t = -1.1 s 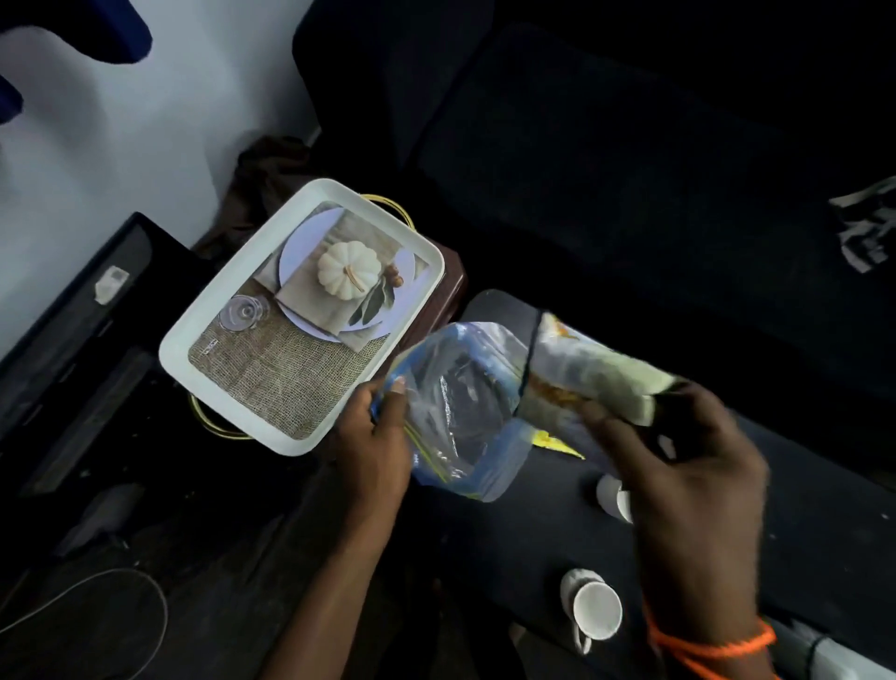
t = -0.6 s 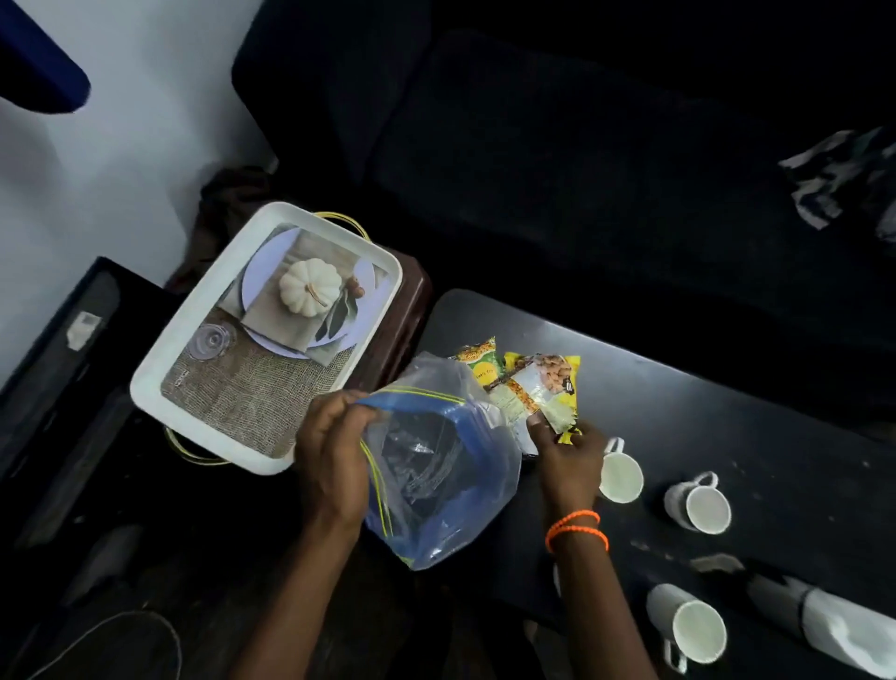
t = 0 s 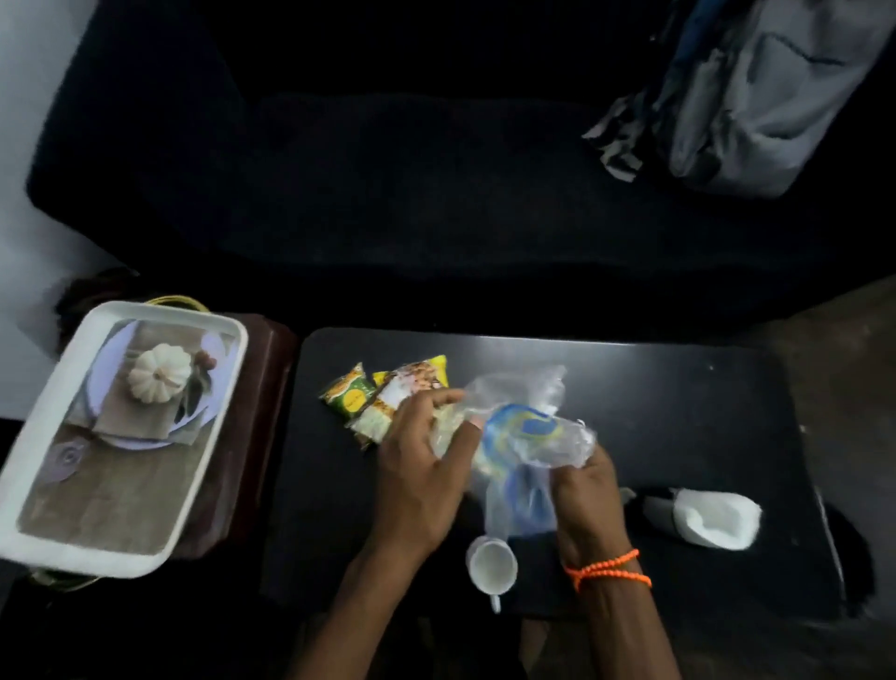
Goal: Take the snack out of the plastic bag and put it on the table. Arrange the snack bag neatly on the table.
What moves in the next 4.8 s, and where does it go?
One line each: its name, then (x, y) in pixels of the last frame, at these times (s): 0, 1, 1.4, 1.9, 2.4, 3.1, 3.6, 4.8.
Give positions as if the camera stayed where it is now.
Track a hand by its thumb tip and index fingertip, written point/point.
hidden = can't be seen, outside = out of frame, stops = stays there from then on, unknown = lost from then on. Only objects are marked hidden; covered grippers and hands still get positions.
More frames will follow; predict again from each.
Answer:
clear plastic zip bag with blue strip: (521, 446) outside outside outside outside hidden hidden hidden
brown mixture snack packet with pale back: (385, 411) (385, 411) (385, 411) (385, 411) (385, 411) (394, 426) (514, 359) (529, 381)
left hand: (475, 419)/(466, 397) outside (872, 565)/(870, 562) (796, 512)/(799, 510) (598, 430)/(599, 424) (395, 441)/(390, 440) (475, 374)/(502, 360) (527, 385)/(520, 352)
right hand: (527, 449)/(533, 426) outside outside outside (702, 436)/(743, 406) (401, 437)/(414, 401) (534, 335)/(527, 352) (539, 396)/(537, 366)

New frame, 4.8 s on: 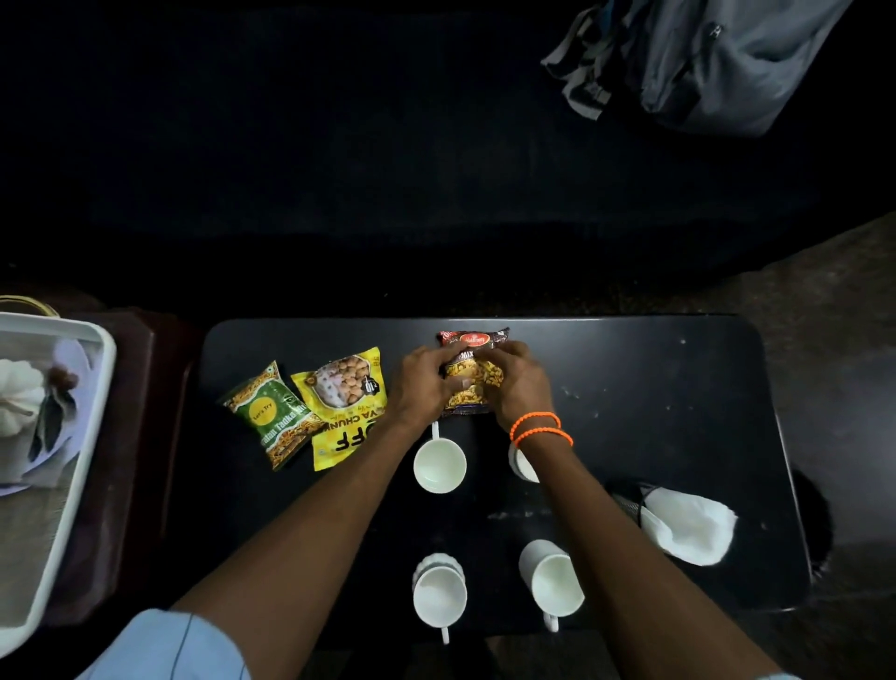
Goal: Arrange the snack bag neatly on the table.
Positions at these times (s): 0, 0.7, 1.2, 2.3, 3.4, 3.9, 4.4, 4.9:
yellow Zoff snack packet: (344, 407) (353, 403) (430, 334) (583, 372) (593, 370) stops
green snack packet: (272, 415) (272, 415) (272, 415) (272, 415) (272, 407) (310, 376) (382, 369) (375, 375)
left hand: (469, 379)/(460, 338) (332, 400)/(329, 378) (311, 379)/(316, 386) (583, 391)/(573, 338) (273, 414)/(254, 394) (297, 392)/(298, 384) (376, 361)/(367, 329) (355, 375)/(359, 342)
right hand: (483, 389)/(481, 354) (349, 407)/(377, 380) (441, 340)/(448, 320) (595, 402)/(592, 356) (363, 388)/(366, 369) (302, 414)/(324, 397) (391, 367)/(385, 333) (373, 387)/(381, 344)

